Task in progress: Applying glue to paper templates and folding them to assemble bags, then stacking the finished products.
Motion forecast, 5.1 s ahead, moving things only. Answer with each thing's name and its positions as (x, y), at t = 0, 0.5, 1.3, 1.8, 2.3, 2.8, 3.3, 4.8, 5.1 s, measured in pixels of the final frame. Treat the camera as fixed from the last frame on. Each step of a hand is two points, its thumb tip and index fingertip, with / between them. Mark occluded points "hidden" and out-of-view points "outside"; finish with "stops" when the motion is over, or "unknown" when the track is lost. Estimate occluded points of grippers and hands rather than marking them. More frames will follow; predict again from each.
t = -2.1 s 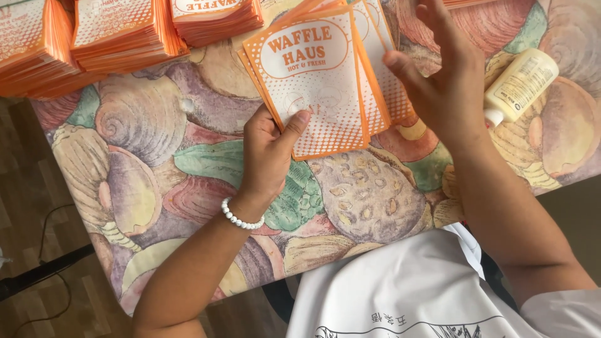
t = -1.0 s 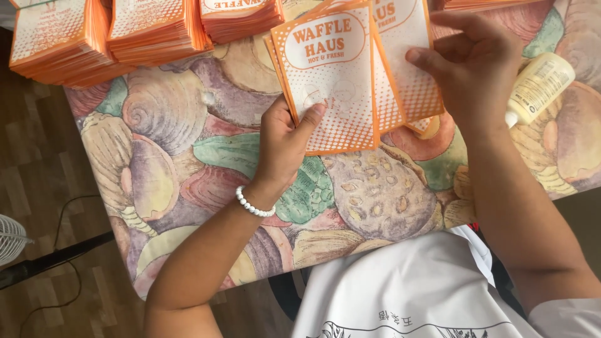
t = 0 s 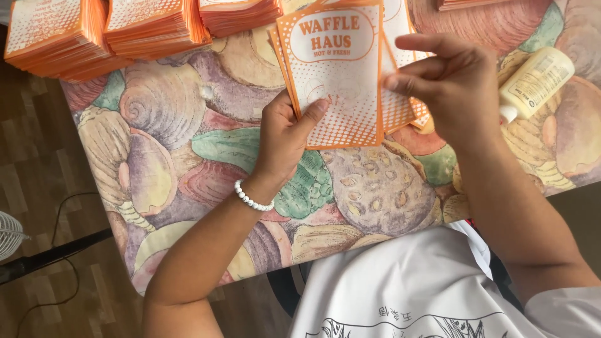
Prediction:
small bunch of Waffle Haus paper bags: (333, 75) (331, 71) (325, 70) (331, 66) (349, 81) (399, 89) (389, 80) (409, 35) (412, 41)
left hand: (325, 101)/(325, 87) (326, 99)/(325, 85) (322, 98)/(318, 93) (323, 97)/(320, 97) (349, 101)/(321, 82) (355, 103)/(317, 63) (357, 103)/(316, 68) (384, 59)/(368, 55) (391, 72)/(369, 43)
right hand: (388, 79)/(397, 43) (381, 89)/(389, 40) (386, 80)/(399, 35) (392, 69)/(405, 24) (420, 40)/(446, 3) (394, 83)/(408, 45) (383, 74)/(405, 29) (420, 60)/(434, 13) (424, 74)/(416, 27)

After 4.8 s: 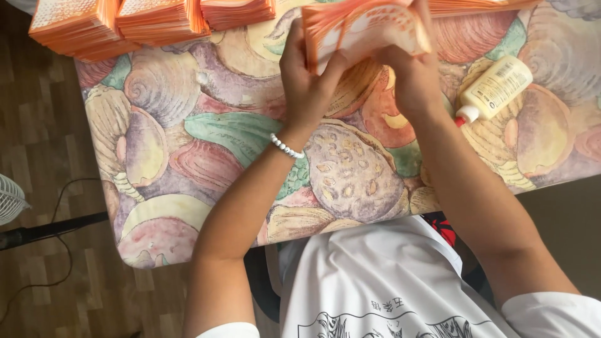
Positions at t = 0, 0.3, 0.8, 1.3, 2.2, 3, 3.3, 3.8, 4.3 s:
small bunch of Waffle Haus paper bags: (364, 34) (369, 40) (322, 27) (348, 1) outside hidden hidden hidden hidden
thick stack of Waffle Haus paper bags: (479, 6) (479, 6) (479, 6) (479, 6) (479, 6) outside outside outside outside
left hand: (342, 52)/(328, 47) (351, 65)/(332, 39) (332, 47)/(323, 32) (367, 18)/(353, 11) outside outside outside outside outside
right hand: (376, 56)/(386, 17) (380, 69)/(374, 29) unknown

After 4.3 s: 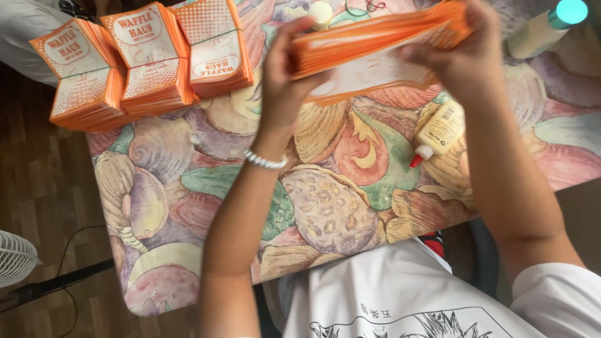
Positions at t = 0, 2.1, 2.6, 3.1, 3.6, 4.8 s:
thick stack of Waffle Haus paper bags: (377, 56) (225, 132) (230, 136) (244, 137) (247, 135) (339, 109)
bundle of orange and white paper bags: (214, 45) (214, 45) (214, 45) (214, 45) (214, 45) (232, 58)
left hand: (337, 69)/(311, 24) (271, 141)/(240, 113) (263, 128)/(247, 131) (264, 134)/(244, 119) (254, 121)/(243, 119) (253, 58)/(216, 43)
right hand: (396, 51)/(422, 2) (340, 61)/(301, 44) (327, 92)/(287, 54) (302, 118)/(294, 103) (303, 139)/(293, 61) (355, 95)/(365, 85)

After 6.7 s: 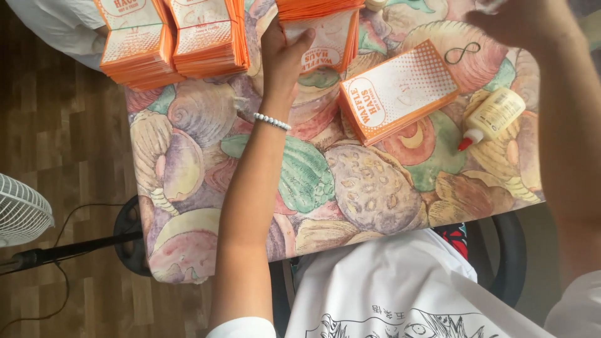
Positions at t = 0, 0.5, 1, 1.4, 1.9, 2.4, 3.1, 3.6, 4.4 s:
bundle of orange and white paper bags: (321, 30) (327, 28) outside (328, 16) (335, 15) (314, 14) (307, 17) (341, 21) (339, 5)
left hand: (314, 31)/(308, 13) (320, 15)/(315, 5) (283, 13)/(305, 27) (312, 4)/outside (328, 18)/(317, 1) (314, 13)/(306, 5) (297, 19)/outside (331, 23)/outside (336, 18)/(323, 8)
right hand: (454, 23)/outside (349, 17)/(340, 6) outside outside (348, 32)/(345, 11) (342, 43)/(351, 18) (315, 84)/(327, 56) (342, 14)/outside (343, 11)/outside

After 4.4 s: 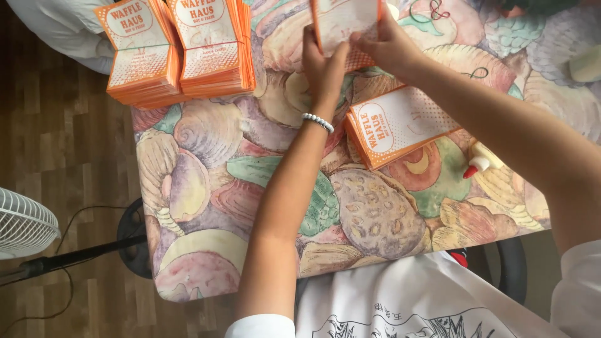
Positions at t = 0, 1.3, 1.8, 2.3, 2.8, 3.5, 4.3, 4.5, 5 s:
thick stack of Waffle Haus paper bags: (404, 122) (404, 122) (404, 122) (404, 122) (410, 123) (428, 118) (409, 105) (377, 104) (387, 134)
bundle of orange and white paper bags: (347, 28) (362, 27) (361, 56) stops
small bottle with white cap: (392, 12) hidden (371, 25) (371, 31) (371, 31) hidden hidden hidden hidden
left hand: (344, 42)/(331, 32) (354, 44)/(344, 35) (343, 38)/(334, 30) (389, 57)/(364, 28) (389, 114)/(386, 87) (410, 119)/(409, 100) (395, 125)/(389, 115) (386, 119)/(377, 113) (389, 220)/(378, 193)

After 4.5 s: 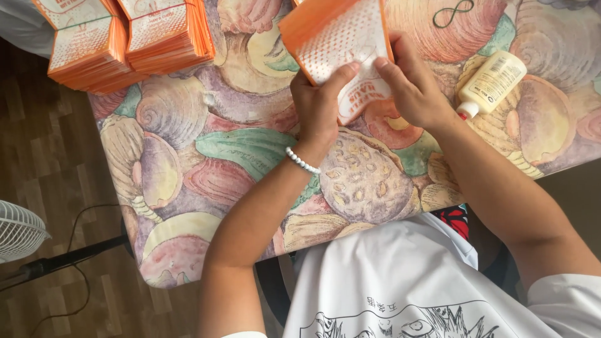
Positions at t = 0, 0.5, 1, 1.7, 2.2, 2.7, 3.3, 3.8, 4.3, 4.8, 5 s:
thick stack of Waffle Haus paper bags: (343, 52) (365, 90) (366, 87) (356, 87) (360, 83) (366, 85) (350, 89) (353, 87) (362, 88) (366, 86) (354, 87)
left hand: (356, 69)/(346, 64) (370, 184)/(356, 156) (331, 137)/(341, 37) (332, 133)/(332, 43) (332, 131)/(332, 45) (352, 83)/(343, 43) (338, 99)/(328, 58) (352, 107)/(328, 60) (351, 108)/(336, 63) (354, 108)/(331, 60) (353, 108)/(325, 58)
right hand: (380, 61)/(372, 48) (365, 67)/(360, 67) unknown

